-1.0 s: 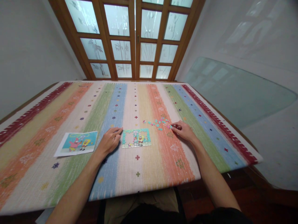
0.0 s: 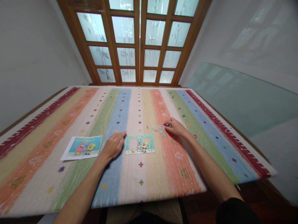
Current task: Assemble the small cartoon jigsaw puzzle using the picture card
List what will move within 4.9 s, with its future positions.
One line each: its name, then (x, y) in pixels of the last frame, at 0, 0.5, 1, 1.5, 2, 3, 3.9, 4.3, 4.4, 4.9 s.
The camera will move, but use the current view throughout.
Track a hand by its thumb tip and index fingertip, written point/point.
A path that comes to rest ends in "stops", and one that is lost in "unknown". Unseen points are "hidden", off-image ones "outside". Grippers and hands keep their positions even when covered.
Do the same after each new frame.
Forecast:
small turquoise jigsaw piece: hidden hidden hidden (167, 129) (167, 129) (166, 128) (151, 139) stops
left hand: (122, 139)/(127, 134) (121, 140)/(128, 131) (121, 140)/(126, 127) (121, 140)/(127, 129) (122, 140)/(126, 130) (125, 138)/(125, 128) (125, 140)/(127, 132) stops
right hand: (165, 127)/(163, 126) (165, 127)/(164, 127) (167, 130)/(165, 128) (169, 131)/(166, 127) (168, 130)/(169, 130) (167, 130)/(169, 130) (154, 140)/(151, 141) (152, 140)/(149, 142) (152, 140)/(149, 143) (150, 143)/(150, 143)

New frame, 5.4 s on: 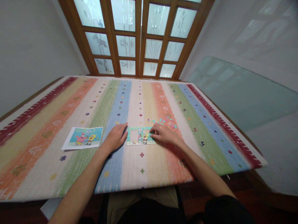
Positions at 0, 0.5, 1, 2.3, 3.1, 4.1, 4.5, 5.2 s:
right hand: (151, 135)/(150, 135) (151, 135)/(151, 135) (152, 140)/(150, 127) (153, 144)/(150, 124) (152, 144)/(150, 135) (152, 144)/(150, 135) (152, 144)/(151, 136) (155, 140)/(153, 138)

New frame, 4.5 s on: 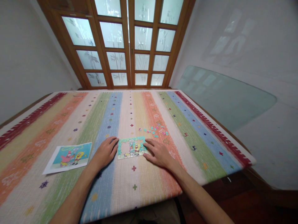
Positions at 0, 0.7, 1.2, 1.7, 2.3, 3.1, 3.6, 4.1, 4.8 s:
small turquoise jigsaw piece: hidden hidden hidden (167, 134) (166, 133) (165, 135) (146, 139) (142, 141) (141, 140)
right hand: (145, 155)/(143, 146) (147, 150)/(145, 149) (167, 135)/(163, 132) (170, 134)/(166, 132) (169, 135)/(166, 133) (166, 135)/(167, 136) (147, 138)/(148, 140) (142, 141)/(142, 142) (142, 140)/(141, 142)

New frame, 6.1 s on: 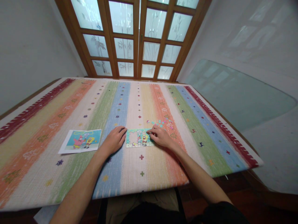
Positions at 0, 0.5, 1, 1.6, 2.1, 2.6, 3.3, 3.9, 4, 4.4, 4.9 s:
small turquoise jigsaw piece: hidden hidden hidden hidden (153, 123) (153, 123) (152, 122) (147, 130) (146, 131) stops
right hand: (151, 135)/(147, 135) (150, 136)/(146, 136) (152, 137)/(147, 138) (152, 140)/(147, 138) (152, 140)/(146, 137) (153, 131)/(150, 130) (154, 123)/(154, 124) (148, 129)/(148, 131) (147, 131)/(147, 133) stops

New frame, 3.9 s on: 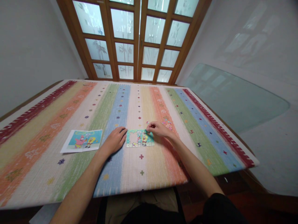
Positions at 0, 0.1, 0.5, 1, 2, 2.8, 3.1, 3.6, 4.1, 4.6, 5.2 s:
right hand: (148, 130)/(148, 132) (147, 132)/(146, 133) (145, 133)/(145, 134) (145, 133)/(145, 134) (147, 135)/(144, 134) (162, 127)/(159, 126) (168, 126)/(166, 126) (173, 126)/(170, 125) stops

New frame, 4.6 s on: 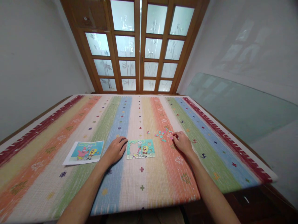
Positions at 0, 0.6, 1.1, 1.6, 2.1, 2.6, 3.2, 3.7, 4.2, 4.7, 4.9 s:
small turquoise jigsaw piece: (163, 141) (163, 141) (163, 141) (163, 141) (163, 141) (163, 141) (162, 139) (161, 138) (159, 138) stops
right hand: (174, 136)/(172, 136) (176, 136)/(172, 136) (175, 137)/(172, 137) (174, 136)/(172, 136) (172, 136)/(171, 136) (166, 138)/(165, 140) (162, 137)/(163, 140) (163, 138)/(161, 139) (161, 139)/(160, 140) (160, 139)/(158, 139) (161, 139)/(159, 138)

